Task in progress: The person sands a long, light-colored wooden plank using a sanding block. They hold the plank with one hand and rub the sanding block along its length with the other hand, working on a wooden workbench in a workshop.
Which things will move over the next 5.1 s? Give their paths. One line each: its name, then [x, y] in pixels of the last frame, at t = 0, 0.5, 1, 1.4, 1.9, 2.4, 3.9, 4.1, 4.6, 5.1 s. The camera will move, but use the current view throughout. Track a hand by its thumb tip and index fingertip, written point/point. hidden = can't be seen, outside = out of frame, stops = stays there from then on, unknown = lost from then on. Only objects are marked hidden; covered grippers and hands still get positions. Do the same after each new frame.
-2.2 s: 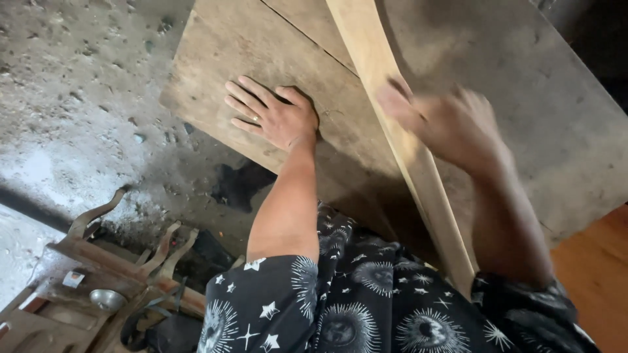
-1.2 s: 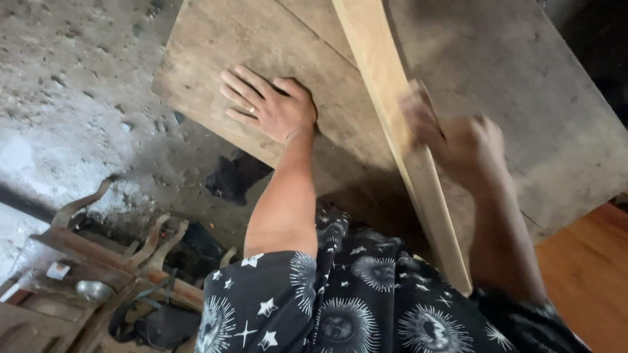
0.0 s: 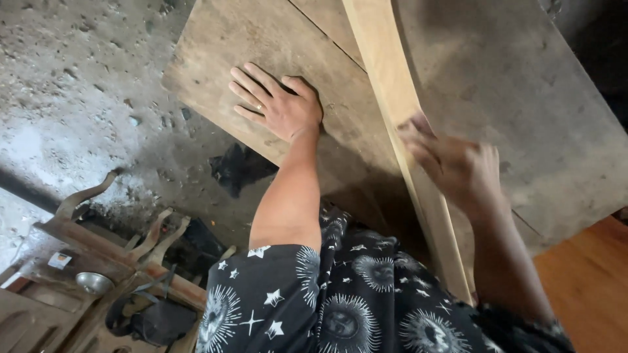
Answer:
long light-colored wooden plank: [426, 186] [426, 186] [426, 186] [426, 186] [426, 186] [426, 186] [428, 245] [422, 235] [418, 225] [409, 219]
pinkish sandpaper sanding block: [416, 128] [388, 62] [368, 21] [437, 202] [413, 96] [421, 186] [432, 186] [458, 237] [399, 119] [371, 100]
left hand: [281, 78]/[244, 66] [280, 78]/[243, 66] [281, 80]/[243, 67] [283, 79]/[245, 67] [285, 78]/[249, 67] [357, 121]/[337, 98] [421, 204]/[439, 188] [446, 251]/[470, 232] [374, 114]/[402, 112] [356, 113]/[361, 99]
right hand: [411, 136]/[426, 158] [379, 67]/[418, 106] [379, 37]/[381, 35] [440, 209]/[435, 201] [405, 103]/[403, 93] [400, 197]/[413, 176] [453, 300]/[459, 276] [443, 299]/[457, 275] [451, 298]/[459, 276] [436, 295]/[451, 270]

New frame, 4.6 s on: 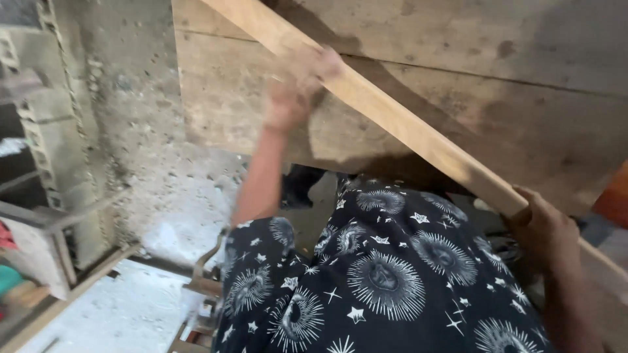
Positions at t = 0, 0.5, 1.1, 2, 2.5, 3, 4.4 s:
long light-colored wooden plank: [446, 157] [440, 157] [443, 152] [427, 140] [419, 128] [421, 133] [416, 129]
pinkish sandpaper sanding block: [322, 65] [304, 65] [303, 53] [348, 90] [308, 45] [294, 41] hidden
left hand: [298, 73]/[320, 58] [297, 82]/[298, 70] [290, 78]/[286, 79] [353, 104]/[334, 69] [274, 66]/[287, 65] [278, 64]/[299, 41] [231, 36]/[231, 36]
right hand: [517, 216]/[519, 189] [502, 221]/[511, 188] [496, 215]/[508, 182] [458, 182]/[465, 146] stops

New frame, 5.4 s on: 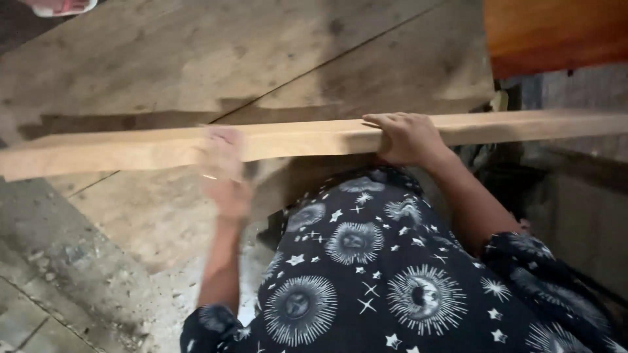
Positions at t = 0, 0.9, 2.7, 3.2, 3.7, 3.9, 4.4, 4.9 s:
long light-colored wooden plank: [339, 137] [438, 130] [501, 118] [479, 119] [418, 136] [410, 139] [435, 139] [438, 138]
pinkish sandpaper sanding block: [224, 145] [440, 129] [426, 128] [466, 123] [413, 128] [450, 147] [620, 148] [601, 151]
left hand: [221, 167]/[211, 152] [444, 150]/[446, 124] [454, 132]/[437, 115] [469, 142]/[477, 117] [412, 151]/[416, 133] [437, 169]/[446, 149] [391, 154]/[364, 143] [397, 154]/[362, 145]
right hand: [381, 153]/[366, 119] [485, 140]/[493, 132] unknown

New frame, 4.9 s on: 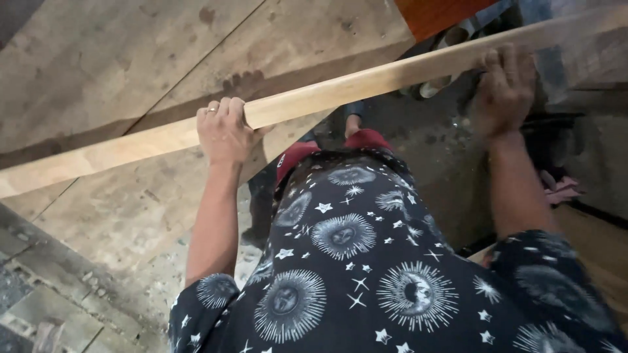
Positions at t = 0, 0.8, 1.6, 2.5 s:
long light-colored wooden plank: [324, 95] [320, 96] [327, 102] [350, 122]
pinkish sandpaper sanding block: [508, 65] [344, 89] [367, 43] [367, 43]
left hand: [280, 121]/[239, 119] [280, 123]/[242, 116] [269, 148]/[258, 112] [274, 170]/[282, 119]
right hand: [473, 64]/[479, 59] [338, 107]/[336, 109] [431, 36]/[500, 21] [447, 113]/[466, 108]

